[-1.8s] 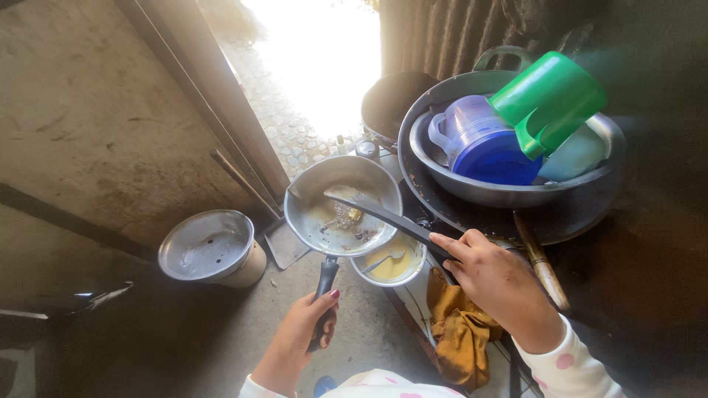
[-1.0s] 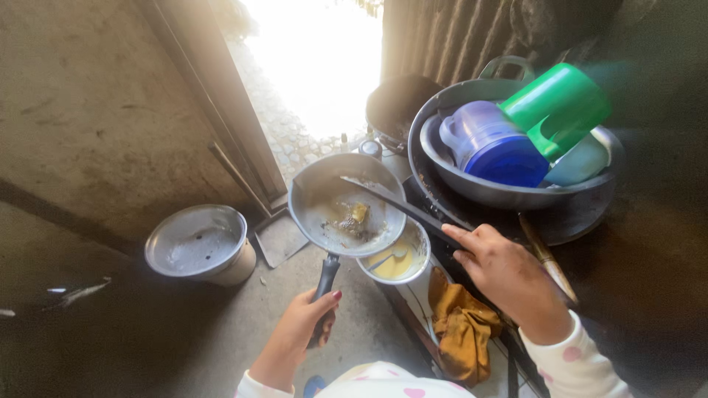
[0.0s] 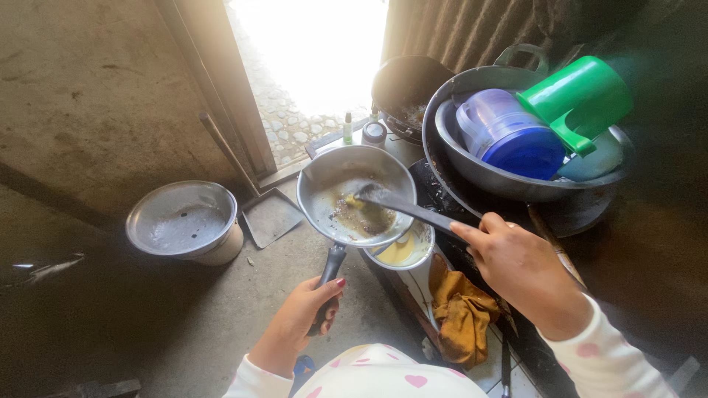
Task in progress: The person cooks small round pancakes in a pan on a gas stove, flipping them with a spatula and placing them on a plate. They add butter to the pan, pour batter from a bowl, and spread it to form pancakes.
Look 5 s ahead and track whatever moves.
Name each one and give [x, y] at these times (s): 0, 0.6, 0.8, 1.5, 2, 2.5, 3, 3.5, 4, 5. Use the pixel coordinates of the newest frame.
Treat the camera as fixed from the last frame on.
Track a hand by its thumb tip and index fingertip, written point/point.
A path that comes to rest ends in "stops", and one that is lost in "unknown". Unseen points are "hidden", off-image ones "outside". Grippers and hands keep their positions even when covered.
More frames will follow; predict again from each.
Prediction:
small metal pan with black handle: [356, 197] [347, 195] [351, 194] [364, 199] [356, 224] [368, 246] [387, 236] [406, 253] [452, 308] [641, 352]
black spatula: [420, 213] [406, 223] [411, 207] [409, 222] [399, 245] [405, 279] [434, 277] [420, 297] [458, 369] outside
left hand: [341, 280]/[337, 295] [337, 276]/[333, 291] [335, 277]/[333, 291] [341, 286]/[335, 299] [340, 304]/[335, 317] [348, 324]/[342, 337] [343, 300]/[333, 310] [345, 295]/[332, 301] [374, 325]/[357, 327] [577, 375]/[561, 375]
right hand: [472, 251]/[453, 224] [459, 259]/[439, 232] [453, 247]/[438, 224] [461, 268]/[446, 240] [440, 293]/[429, 266] [457, 325]/[439, 294] [468, 337]/[463, 308] [424, 354]/[433, 329] outside outside

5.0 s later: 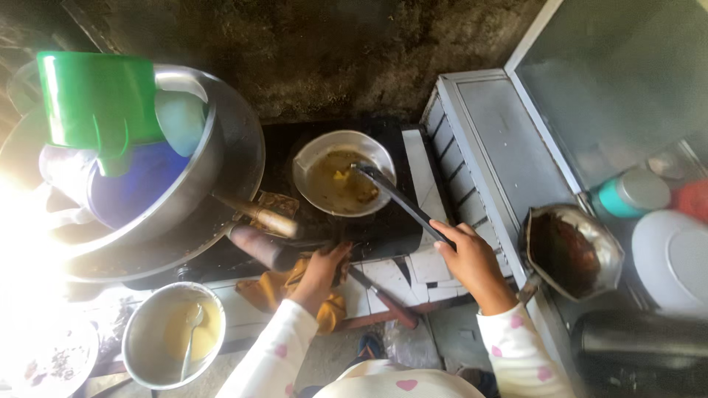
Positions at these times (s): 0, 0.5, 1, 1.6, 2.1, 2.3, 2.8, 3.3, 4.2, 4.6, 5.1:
small metal pan with black handle: [344, 174] [343, 162] [336, 159] [339, 161] [336, 160] [336, 163] [339, 155] stops
black spatula: [403, 202] [375, 182] [390, 173] [388, 173] [402, 178] [412, 188] [428, 195] [441, 228] [428, 256] stops
metal batter bowl: [174, 335] [174, 335] [174, 335] [174, 335] [174, 335] [174, 335] [174, 335] [174, 335] [202, 336] [216, 337] [232, 338]
metal spoon: [190, 341] [190, 341] [190, 341] [190, 341] [190, 341] [190, 341] [190, 341] [190, 341] [190, 341] [210, 343] [259, 323]
left hand: [347, 244]/[347, 256] [351, 225]/[350, 237] [337, 219]/[344, 227] [338, 228]/[340, 234] [338, 227]/[339, 232] [338, 227]/[340, 230] [335, 225]/[337, 226] [316, 251]/[323, 251] [181, 384]/[178, 375] outside/[159, 380] outside/[160, 371]
right hand: [438, 245]/[434, 222] [407, 214]/[401, 195] [424, 206]/[418, 188] [417, 202]/[409, 187] [439, 209]/[430, 192] [450, 218]/[440, 200] [447, 248]/[452, 226] [439, 269]/[452, 256] [259, 338]/[251, 337] [195, 393]/[215, 386] [269, 340]/[268, 329]

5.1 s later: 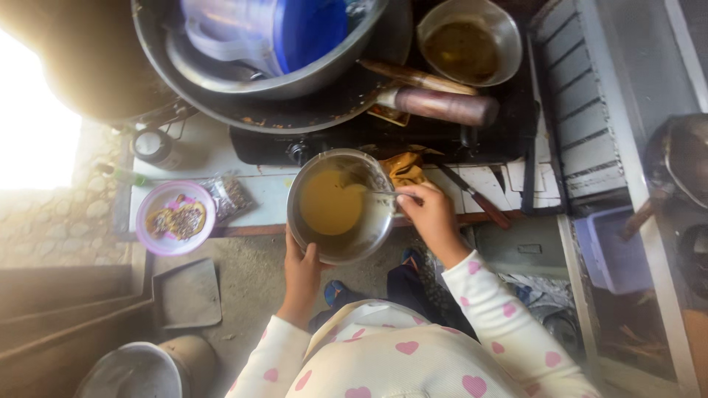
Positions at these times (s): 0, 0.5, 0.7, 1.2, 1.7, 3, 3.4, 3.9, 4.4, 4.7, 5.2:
metal batter bowl: [341, 207] [455, 218] [509, 210] [636, 107] outside outside outside outside outside outside outside
metal spoon: [376, 192] [458, 204] [452, 218] [587, 150] [565, 44] [494, 31] [499, 20] outside outside outside [491, 29]
left hand: [313, 245]/[291, 216] [374, 238]/[368, 206] [408, 228]/[405, 191] [488, 165]/[477, 130] [507, 83]/[495, 34] [461, 42]/[431, 12] [462, 41]/[432, 14] [465, 44]/[434, 12] [467, 41]/[440, 9] [480, 47]/[460, 2] [484, 44]/[445, 20]
right hand: [403, 200]/[401, 192] [487, 220]/[488, 209] [484, 232]/[482, 221] [631, 166]/[633, 158] [604, 46]/[602, 41] [527, 15]/[521, 15] [519, 11]/[518, 3] outside outside outside [536, 6]/[527, 12]

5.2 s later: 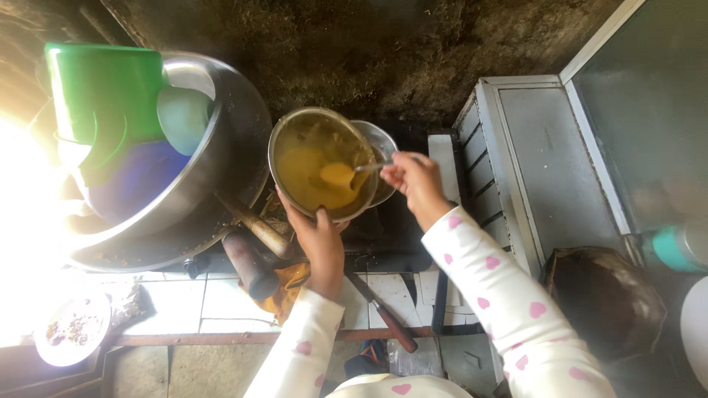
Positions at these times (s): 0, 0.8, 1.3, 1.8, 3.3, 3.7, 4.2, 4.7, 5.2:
metal batter bowl: [323, 165] [366, 279] [358, 312] [349, 331] [271, 324] [244, 320] [221, 319] [223, 328] [223, 328]
metal spoon: [363, 169] [378, 158] [359, 159] [364, 167] [352, 262] [255, 327] stops
knife with brown wooden handle: [383, 312] [383, 312] [383, 312] [383, 312] [383, 312] [383, 312] [389, 311] [397, 345] [394, 319]
left hand: [323, 211]/[281, 188] [334, 319]/[314, 285] [312, 352]/[298, 304] [301, 369]/[289, 323] [239, 369]/[230, 340] [218, 369]/[207, 345] [208, 363]/[207, 346] [241, 378]/[219, 350] [248, 397]/[236, 370]
right hand: [396, 156]/[391, 158] [396, 146]/[394, 144] [375, 157]/[372, 152] [385, 168]/[380, 163] [386, 265]/[384, 260] [318, 337]/[329, 317] [396, 337]/[399, 317] [390, 354]/[398, 335] [390, 341]/[395, 323]

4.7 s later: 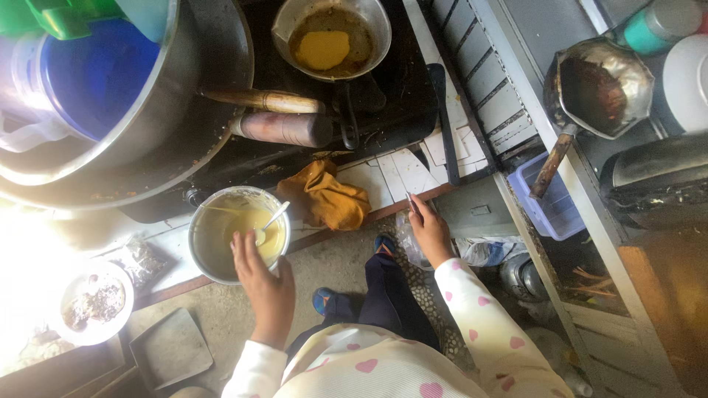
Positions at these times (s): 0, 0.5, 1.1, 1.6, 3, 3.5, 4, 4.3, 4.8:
knife with brown wooden handle: [413, 207] [403, 191] [409, 191] [423, 169] [408, 161] [410, 163] [401, 161] [400, 167] [399, 168]
left hand: [280, 259]/[250, 232] [295, 263]/[276, 233] [292, 267]/[274, 238] [287, 267]/[267, 238] [277, 272]/[240, 246] [280, 274]/[244, 247] [278, 274]/[242, 249] stops
right hand: [410, 211]/[412, 193] [406, 203]/[406, 189] [410, 199]/[410, 183] [442, 189]/[429, 168] [424, 169]/[418, 153] [429, 175]/[421, 157] [426, 169]/[415, 152] [416, 174]/[413, 157] [415, 176]/[413, 160]

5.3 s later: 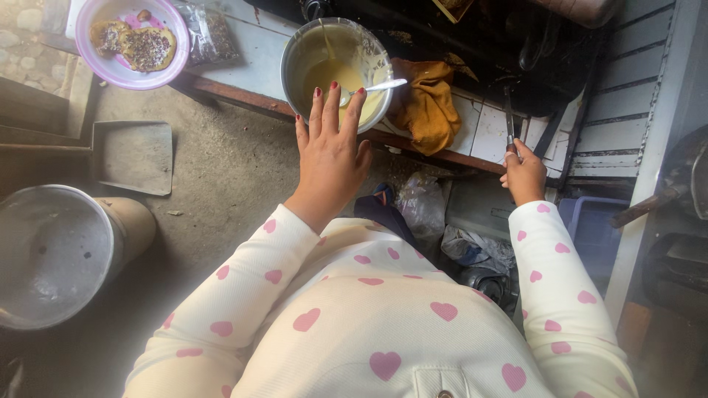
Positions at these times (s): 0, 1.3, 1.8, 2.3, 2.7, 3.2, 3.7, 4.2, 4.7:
metal batter bowl: [336, 76] [340, 86] [320, 120] [320, 16] outside outside outside outside outside
metal spoon: [371, 88] [371, 88] [371, 88] [371, 88] [371, 88] outside outside outside outside
knife with brown wooden handle: [510, 135] [514, 150] [505, 150] [476, 158] stops
left hand: [365, 147]/[360, 90] [337, 130]/[305, 77] [301, 139]/[295, 124] [339, 69]/[316, 17] outside outside outside outside outside
right hand: [508, 151]/[514, 139] [507, 169]/[517, 155] [491, 157]/[511, 156] [600, 121]/[596, 115] outside outside outside outside outside

